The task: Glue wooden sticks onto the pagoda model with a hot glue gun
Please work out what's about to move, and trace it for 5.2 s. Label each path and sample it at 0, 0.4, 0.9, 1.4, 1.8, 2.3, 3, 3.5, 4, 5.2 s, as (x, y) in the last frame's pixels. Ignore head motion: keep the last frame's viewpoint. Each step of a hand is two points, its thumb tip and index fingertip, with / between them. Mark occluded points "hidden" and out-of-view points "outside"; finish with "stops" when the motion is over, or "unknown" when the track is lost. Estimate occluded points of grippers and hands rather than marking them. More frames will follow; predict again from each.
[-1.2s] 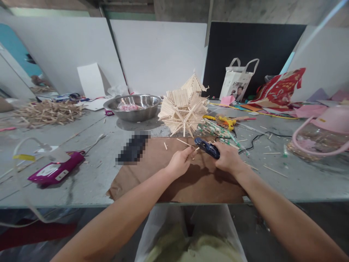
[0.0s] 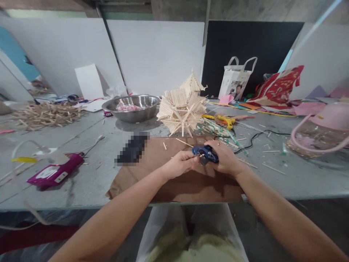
thin wooden stick: (195, 156) (195, 153) (195, 158) (196, 163) (196, 162) (196, 161) (191, 150) stops
left hand: (201, 159)/(198, 167) (197, 155)/(200, 156) (199, 159)/(202, 163) (202, 162)/(198, 173) (201, 160)/(192, 171) (200, 159)/(193, 171) (196, 149)/(194, 154) (195, 148)/(193, 154) (195, 149)/(194, 155) (195, 148)/(194, 158)
right hand: (208, 160)/(204, 147) (207, 157)/(204, 142) (208, 160)/(202, 144) (206, 164)/(201, 146) (206, 164)/(202, 149) (206, 163)/(203, 151) (215, 157)/(204, 148) (211, 155)/(203, 146) (210, 155)/(203, 146) (207, 155)/(204, 148)

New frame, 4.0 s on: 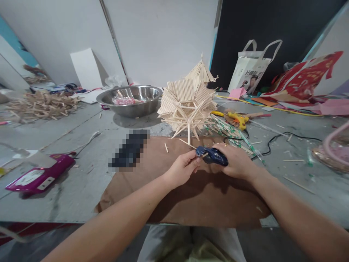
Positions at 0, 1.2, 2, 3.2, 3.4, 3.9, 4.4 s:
dark blue hand cutters: (213, 156) (213, 159) (213, 157) (223, 149) (222, 150) (219, 152) (219, 153)
thin wooden stick: (198, 158) (200, 158) (193, 160) (184, 149) (185, 152) (183, 147) (182, 147)
left hand: (204, 159)/(202, 165) (204, 157)/(201, 168) (200, 158)/(201, 165) (188, 149)/(188, 154) (186, 146)/(187, 149) (184, 142)/(188, 141) (183, 141)/(187, 139)
right hand: (220, 163)/(211, 150) (217, 163)/(214, 153) (221, 163)/(218, 156) (226, 155)/(221, 144) (225, 156)/(220, 146) (221, 158)/(219, 148) (221, 158)/(218, 148)

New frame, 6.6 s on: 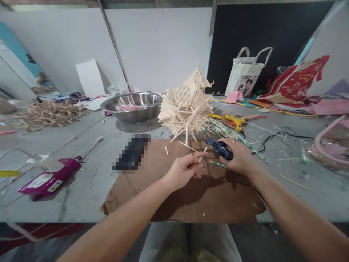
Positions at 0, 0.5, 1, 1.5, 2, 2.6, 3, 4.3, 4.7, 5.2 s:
dark blue hand cutters: (220, 149) (217, 157) (217, 158) (217, 156) (216, 156) (212, 157) (213, 162) stops
thin wooden stick: (201, 158) (202, 161) (203, 162) (200, 163) (199, 162) (199, 161) (203, 168) stops
left hand: (202, 166)/(206, 155) (200, 166)/(206, 160) (201, 166)/(207, 162) (200, 166)/(206, 160) (199, 165)/(205, 162) (202, 161)/(207, 166) (206, 167)/(207, 177) (208, 166)/(203, 176) stops
right hand: (220, 155)/(216, 143) (219, 163)/(212, 151) (218, 164)/(213, 152) (219, 162)/(216, 152) (218, 162)/(217, 154) (214, 164)/(210, 151) (215, 167)/(209, 153) (217, 167)/(210, 153) (215, 168)/(210, 155) (216, 168)/(211, 157)

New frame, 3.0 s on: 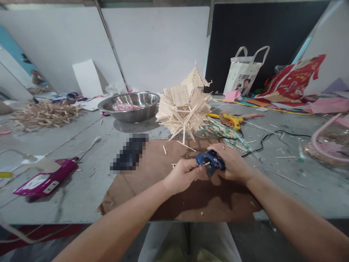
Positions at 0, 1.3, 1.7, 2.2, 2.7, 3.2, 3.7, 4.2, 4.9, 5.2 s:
dark blue hand cutters: (212, 161) (212, 162) (211, 163) (212, 163) (212, 162) (211, 160) (211, 159) (216, 157) (215, 150) (215, 151)
thin wooden stick: (201, 167) (200, 167) (199, 168) (199, 168) (198, 167) (197, 164) (197, 164) (197, 163) (179, 147) (176, 145)
left hand: (204, 166)/(205, 176) (206, 165)/(201, 175) (206, 164)/(199, 176) (206, 165)/(198, 177) (206, 165)/(199, 176) (206, 162)/(199, 172) (206, 162)/(199, 171) (205, 162)/(203, 169) (182, 143)/(182, 147) (176, 143)/(178, 143)
right hand: (213, 166)/(207, 152) (215, 166)/(208, 152) (213, 167)/(208, 154) (214, 167)/(210, 156) (216, 166)/(212, 157) (216, 165)/(212, 156) (216, 164)/(213, 156) (213, 162)/(217, 154) (218, 155)/(216, 147) (218, 156)/(216, 148)

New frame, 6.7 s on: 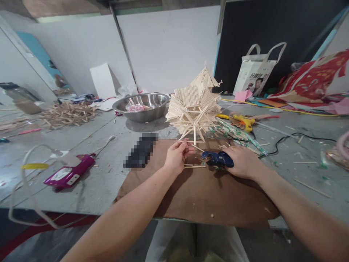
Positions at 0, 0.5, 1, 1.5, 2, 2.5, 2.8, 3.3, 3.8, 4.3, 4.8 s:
dark blue hand cutters: (219, 159) (221, 157) (224, 153) (225, 153) (225, 151) (225, 155) stops
thin wooden stick: (187, 143) (187, 145) (198, 149) (200, 149) (208, 151) (212, 158) (211, 157) (210, 156) (206, 158) stops
left hand: (187, 142)/(188, 141) (187, 143)/(188, 144) (197, 150)/(197, 150) (197, 150)/(196, 151) (199, 150)/(197, 153) (208, 161)/(206, 164) (206, 161)/(209, 163) stops
right hand: (225, 163)/(222, 154) (223, 162)/(222, 151) (220, 161)/(223, 147) (221, 161)/(224, 145) (221, 161)/(224, 144) (223, 162)/(224, 149) (223, 162)/(224, 149) (223, 162)/(224, 149) (223, 162)/(225, 150) stops

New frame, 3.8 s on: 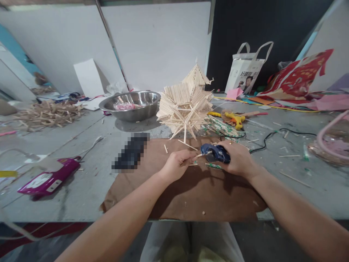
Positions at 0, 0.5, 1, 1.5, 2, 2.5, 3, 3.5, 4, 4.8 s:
dark blue hand cutters: (217, 153) (217, 154) (217, 153) (216, 152) (218, 146) (218, 146) (216, 148) (210, 155) stops
thin wooden stick: (197, 156) (197, 158) (198, 157) (198, 156) (201, 156) (179, 145) (183, 141) stops
left hand: (196, 158)/(200, 159) (198, 160)/(202, 163) (198, 160)/(202, 160) (196, 159)/(200, 159) (197, 159)/(199, 159) (189, 147)/(188, 148) (187, 142)/(189, 143) stops
right hand: (215, 160)/(216, 148) (215, 161)/(216, 150) (215, 160)/(217, 151) (215, 160)/(218, 152) (218, 153)/(221, 147) (220, 152)/(221, 145) (221, 155)/(219, 147) (215, 160)/(213, 151) (214, 162)/(213, 152) (211, 163)/(213, 152)

